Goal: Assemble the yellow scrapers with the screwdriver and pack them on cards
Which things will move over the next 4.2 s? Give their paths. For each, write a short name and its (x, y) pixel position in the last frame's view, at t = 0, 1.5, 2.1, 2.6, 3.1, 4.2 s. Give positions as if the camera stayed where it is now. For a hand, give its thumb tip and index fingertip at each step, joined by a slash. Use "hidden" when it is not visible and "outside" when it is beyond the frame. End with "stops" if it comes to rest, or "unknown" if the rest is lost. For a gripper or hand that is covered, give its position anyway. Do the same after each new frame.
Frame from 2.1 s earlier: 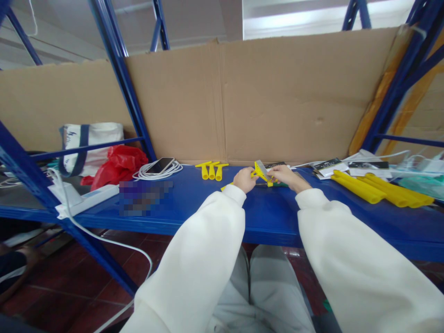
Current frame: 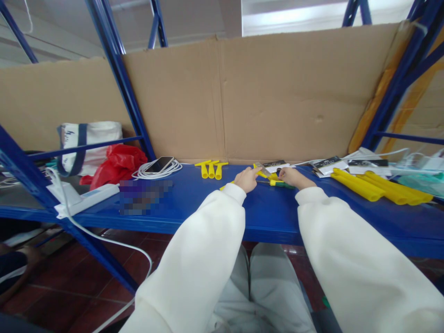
yellow clamp plate: (273, 176) (275, 173) (285, 170) (287, 166) (276, 166) (266, 173)
right hand: (278, 179)/(278, 179) (278, 175)/(279, 178) (282, 160)/(282, 159) (285, 165)/(283, 162) (274, 167)/(274, 164) (264, 171)/(270, 171)

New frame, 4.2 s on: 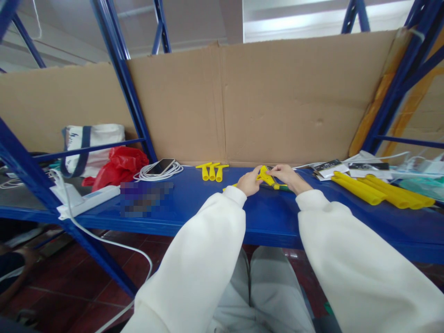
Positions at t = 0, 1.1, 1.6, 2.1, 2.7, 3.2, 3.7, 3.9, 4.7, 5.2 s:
black and white blade packet: (276, 168) (276, 168) (276, 168) (276, 168) (276, 168) (278, 168) (277, 162) (281, 154) (327, 166) (327, 166)
left hand: (260, 181)/(262, 167) (260, 181)/(267, 174) (261, 181)/(267, 174) (261, 182)/(267, 175) (261, 183)/(268, 177) (262, 183)/(268, 176) (262, 183)/(269, 177) (262, 183)/(268, 176) (262, 184)/(269, 180) (263, 187)/(268, 182)
right hand: (264, 173)/(270, 174) (285, 170)/(283, 167) unknown

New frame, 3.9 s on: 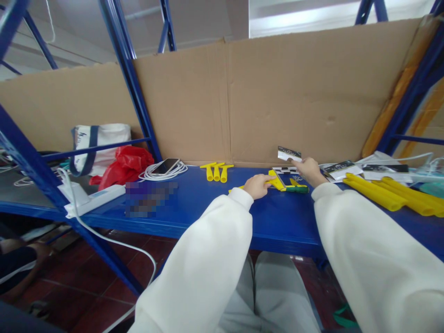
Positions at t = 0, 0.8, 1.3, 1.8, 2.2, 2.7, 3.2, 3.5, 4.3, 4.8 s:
yellow clamp plate: (276, 180) (276, 181) (276, 185) (277, 185) (277, 185) (279, 185) (277, 185) (278, 184) (273, 174) (270, 172)
black and white blade packet: (289, 154) (339, 167) stops
left hand: (269, 185)/(275, 177) (269, 186)/(275, 181) (269, 189)/(275, 183) (270, 189)/(275, 183) (269, 188)/(276, 184) (271, 189)/(277, 184) (271, 188)/(276, 184) (271, 187)/(277, 183) (267, 181)/(270, 169) (262, 179)/(267, 168)
right hand: (289, 159)/(295, 167) (299, 177)/(297, 179) (298, 179)/(294, 179) (301, 180)/(297, 182) (300, 182)/(299, 185) (276, 174)/(276, 175) (274, 177)/(276, 178) (274, 175)/(274, 173) (268, 175)/(274, 177) (291, 169)/(288, 171)

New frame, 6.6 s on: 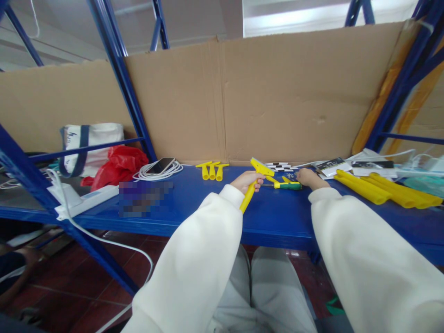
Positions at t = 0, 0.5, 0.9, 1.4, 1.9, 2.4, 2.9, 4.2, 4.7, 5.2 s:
right hand: (299, 178)/(296, 180) (300, 179)/(296, 181) (295, 174)/(291, 177) (286, 176)/(284, 179) (278, 181)/(278, 183) (281, 180)/(278, 182) unknown

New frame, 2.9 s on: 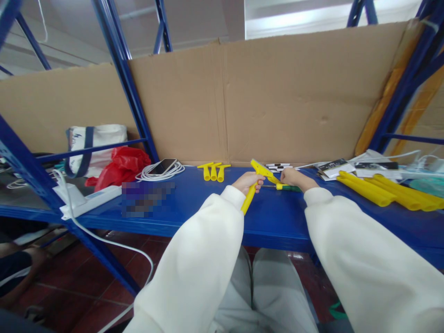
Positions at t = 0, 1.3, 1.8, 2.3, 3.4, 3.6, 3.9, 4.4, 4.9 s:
yellow clamp plate: (262, 169) (261, 168) (259, 167) (256, 168) (252, 171) stops
green and yellow screwdriver: (283, 187) (283, 187) (283, 187) (282, 185) (281, 166) stops
left hand: (264, 179)/(263, 177) (264, 179)/(264, 177) (261, 178)/(261, 176) (259, 179)/(259, 177) stops

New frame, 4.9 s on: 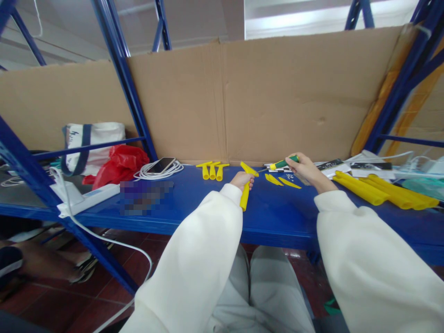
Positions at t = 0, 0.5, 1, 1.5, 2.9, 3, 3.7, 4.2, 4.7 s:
right hand: (281, 157)/(287, 161) (280, 155)/(284, 162) (286, 148)/(286, 160) (287, 149)/(288, 158) (286, 153)/(291, 158) stops

